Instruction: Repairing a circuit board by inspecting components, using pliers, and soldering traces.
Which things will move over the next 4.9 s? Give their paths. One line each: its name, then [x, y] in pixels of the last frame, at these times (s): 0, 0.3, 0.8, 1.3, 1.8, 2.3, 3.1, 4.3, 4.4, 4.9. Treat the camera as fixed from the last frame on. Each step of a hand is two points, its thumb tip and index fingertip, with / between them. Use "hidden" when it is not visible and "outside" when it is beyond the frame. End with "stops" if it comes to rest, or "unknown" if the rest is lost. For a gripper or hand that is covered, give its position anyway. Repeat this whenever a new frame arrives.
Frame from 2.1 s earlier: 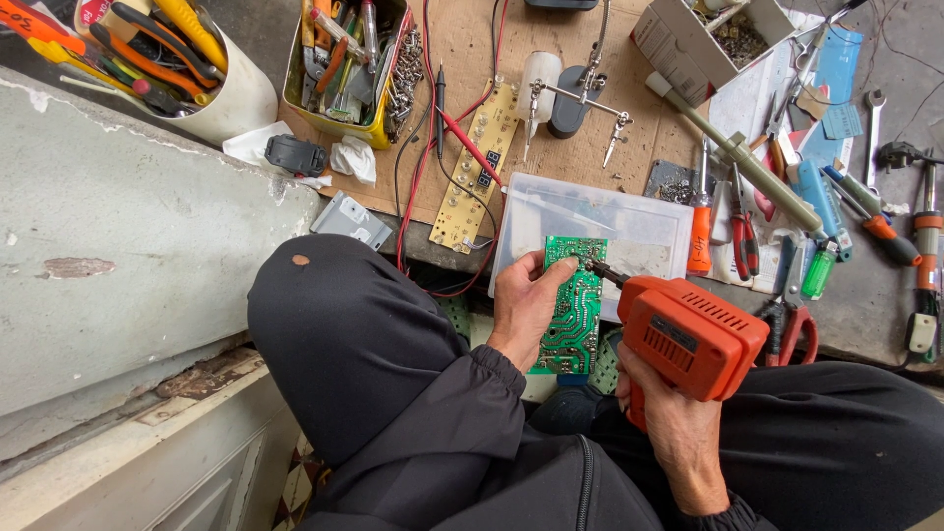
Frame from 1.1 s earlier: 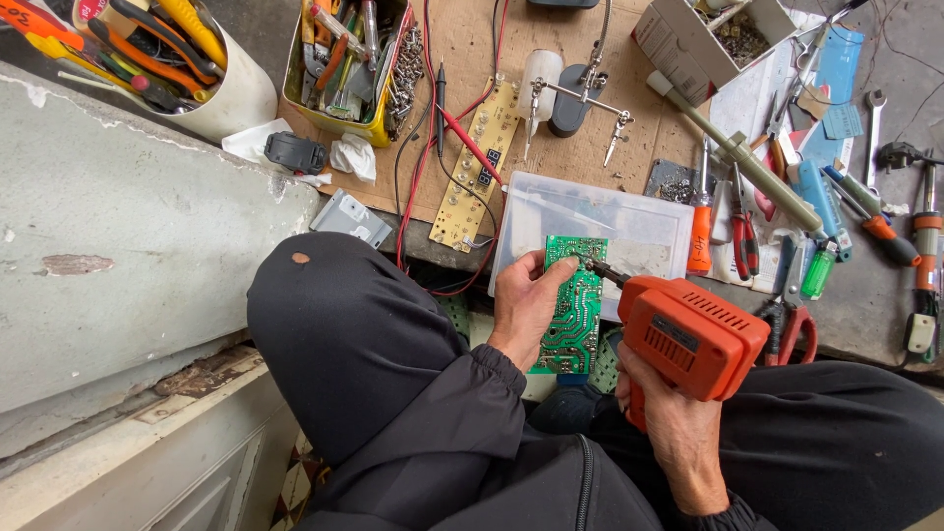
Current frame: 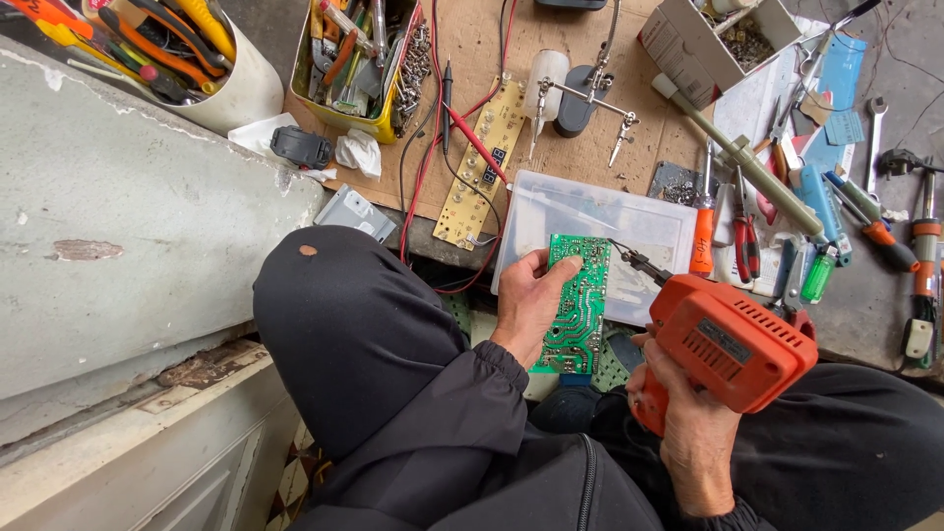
green and white circuit board: [575, 305] [577, 305] [578, 306] [578, 305] [577, 305] [579, 305] [578, 306] [576, 314] [576, 313] [582, 281]
orange soldering gun: [726, 345] [716, 344] [703, 342] [694, 339] [693, 339] [693, 339] [720, 345] [940, 260] [878, 273] [776, 275]
left hand: [577, 262]/[575, 254] [578, 263]/[574, 256] [579, 261]/[577, 259] [580, 262]/[575, 258] [579, 261]/[574, 258] [579, 262]/[575, 262] [579, 262]/[574, 256] [583, 263]/[583, 269] [586, 263]/[584, 259] [594, 230]/[583, 216]
right hand: [652, 345]/[671, 319] [647, 349]/[652, 328] [635, 349]/[636, 341] [628, 343]/[627, 375] [627, 345]/[627, 374] [628, 346]/[628, 358] [645, 343]/[652, 328] [929, 295]/outside [875, 318]/[885, 311] [755, 306]/[782, 312]

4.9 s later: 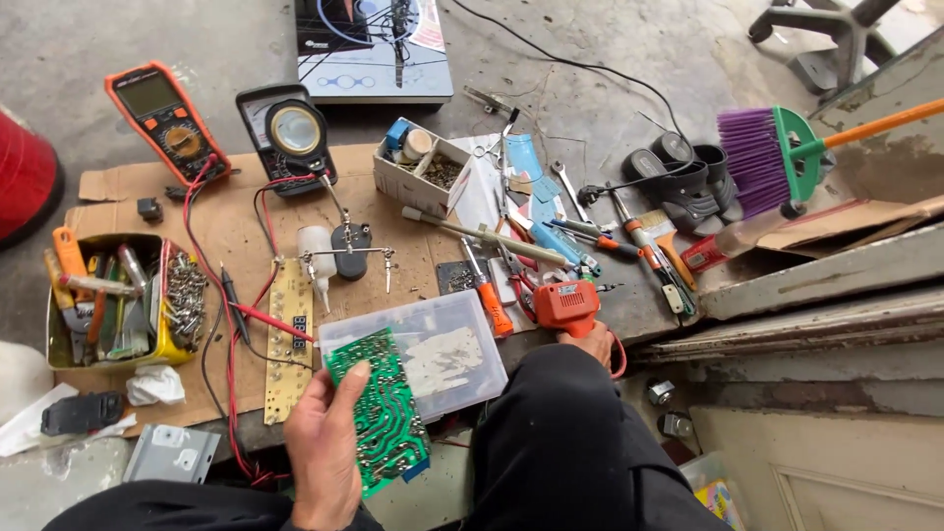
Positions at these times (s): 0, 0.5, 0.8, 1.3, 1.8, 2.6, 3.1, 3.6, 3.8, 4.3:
green and white circuit board: [378, 412] [361, 402] [337, 378] [264, 285] [266, 252] [283, 259] [286, 262] [289, 263] stops
left hand: [362, 368]/[357, 357] [343, 360]/[340, 358] [315, 321]/[318, 304] [238, 225]/[241, 227] [238, 202]/[240, 208] [255, 212]/[257, 218] [259, 217]/[260, 222] [262, 217]/[260, 225] [262, 217]/[262, 223] [268, 215]/[264, 214]
right hand: [564, 336]/[586, 330] [592, 334]/[611, 327] [598, 272]/[606, 257] [287, 305]/[324, 227] [311, 245]/[318, 214] [271, 310]/[301, 220] [273, 315]/[305, 223] [277, 315]/[306, 224] [278, 314]/[307, 223] [283, 314]/[314, 223]

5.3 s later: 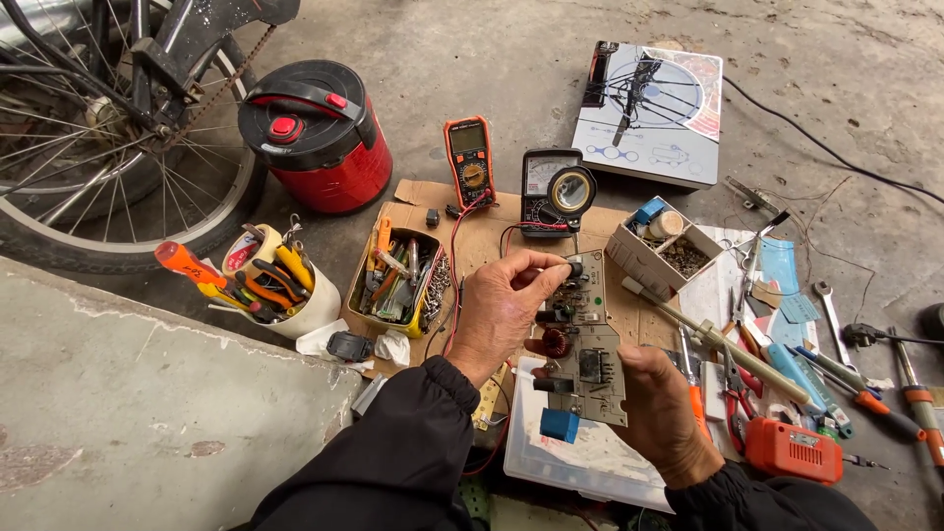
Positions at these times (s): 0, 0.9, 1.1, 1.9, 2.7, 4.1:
green and white circuit board: [580, 339] [584, 359] [583, 360] [577, 362] [562, 336] [536, 416]
left hand: [564, 271]/[566, 271] [559, 262]/[575, 264] [554, 274]/[571, 270] [568, 285]/[565, 271] [545, 267]/[530, 241] [508, 418]/[496, 395]
right hand: [634, 359]/[626, 356] [618, 340]/[551, 335] [615, 341]/[554, 334] [618, 338]/[560, 329] [603, 353]/[579, 330] [533, 468]/[576, 403]

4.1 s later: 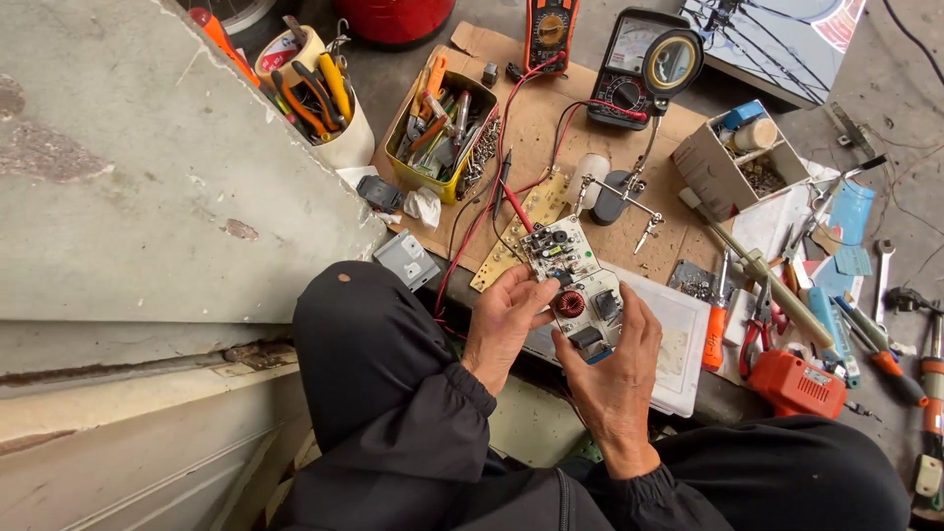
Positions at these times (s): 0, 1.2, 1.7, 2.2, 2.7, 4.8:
green and white circuit board: [577, 291] [543, 275] [541, 275] [542, 271] [544, 271] [555, 273]
left hand: [553, 282]/[534, 266] [517, 275]/[496, 268] [514, 276]/[498, 270] [527, 275]/[508, 266] stops
right hand: [560, 338]/[624, 285] [576, 345]/[617, 308] [578, 345]/[601, 316] [581, 339]/[604, 311] [612, 333]/[604, 319] [624, 326]/[640, 312]

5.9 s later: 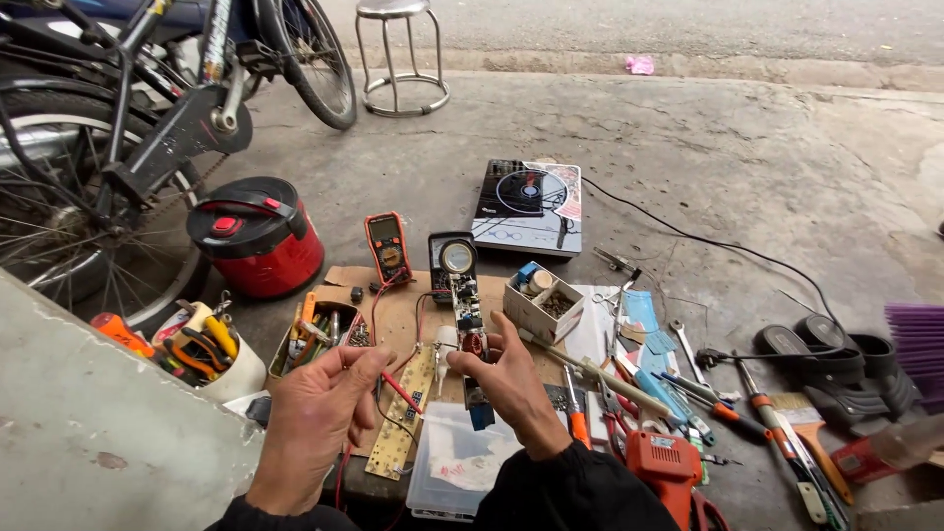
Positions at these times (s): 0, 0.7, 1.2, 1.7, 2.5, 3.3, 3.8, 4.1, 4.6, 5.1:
green and white circuit board: [470, 347] [486, 339] [476, 346] [476, 358] [457, 368] [469, 363] [477, 361] [489, 363] [514, 373] [496, 370]
left hand: [382, 352]/[387, 369] [421, 327]/[397, 365] [385, 450]/[392, 438] [395, 468]/[397, 447] [381, 476]/[381, 468] [369, 472]/[361, 451] [321, 488]/[318, 471] [291, 493]/[302, 486] [406, 484]/[412, 470] [413, 466]/[413, 466]
right hand: [450, 352]/[495, 311] [463, 341]/[514, 305] [450, 346]/[502, 313] [450, 364]/[495, 321] [431, 387]/[473, 333] [447, 381]/[487, 330] [453, 374]/[491, 329] [464, 379]/[504, 328] [496, 394]/[524, 338] [476, 397]/[524, 337]

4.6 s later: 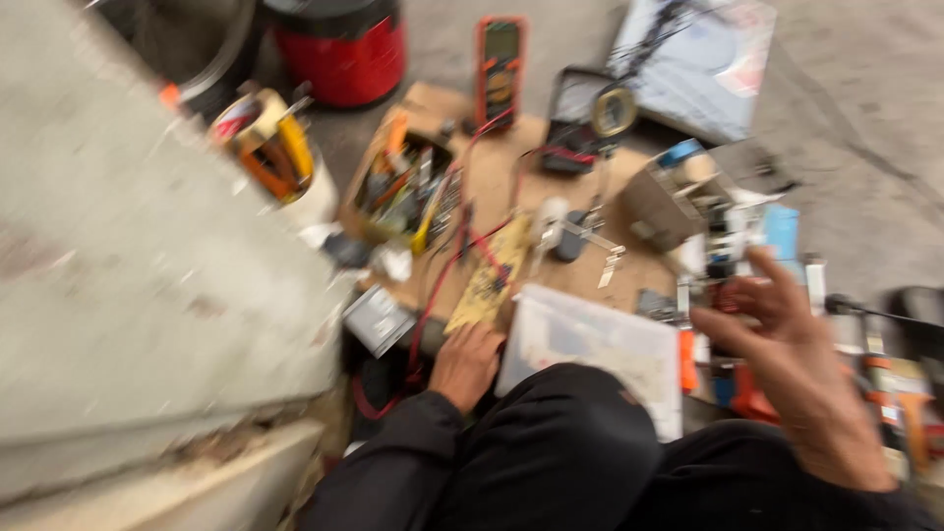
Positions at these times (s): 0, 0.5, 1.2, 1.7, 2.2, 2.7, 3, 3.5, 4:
green and white circuit board: [723, 295] [715, 291] [705, 292] [694, 293] [685, 282] [641, 275] [635, 263] [593, 260] [551, 261]
long yellow display board: [491, 274] [491, 274] [460, 266] [460, 267] [457, 263] [455, 264] [492, 247] stops
small silver electronic component: hidden hidden hidden hidden hidden hidden hidden [477, 273] [471, 240]
left hand: [490, 354]/[500, 343] [489, 333]/[490, 334] [464, 329]/[466, 315] [484, 324]/[474, 326] [453, 318]/[456, 316] [478, 322]/[475, 329] [474, 276]/[469, 270] [473, 279]/[470, 270] [472, 247]/[487, 264]
right hand: [699, 318]/[742, 251] [695, 324]/[754, 253] [675, 330]/[753, 248] [670, 337]/[739, 252] [658, 330]/[728, 246] [613, 320]/[684, 237] [600, 304]/[667, 234] [560, 301]/[624, 225] [525, 305]/[577, 228]

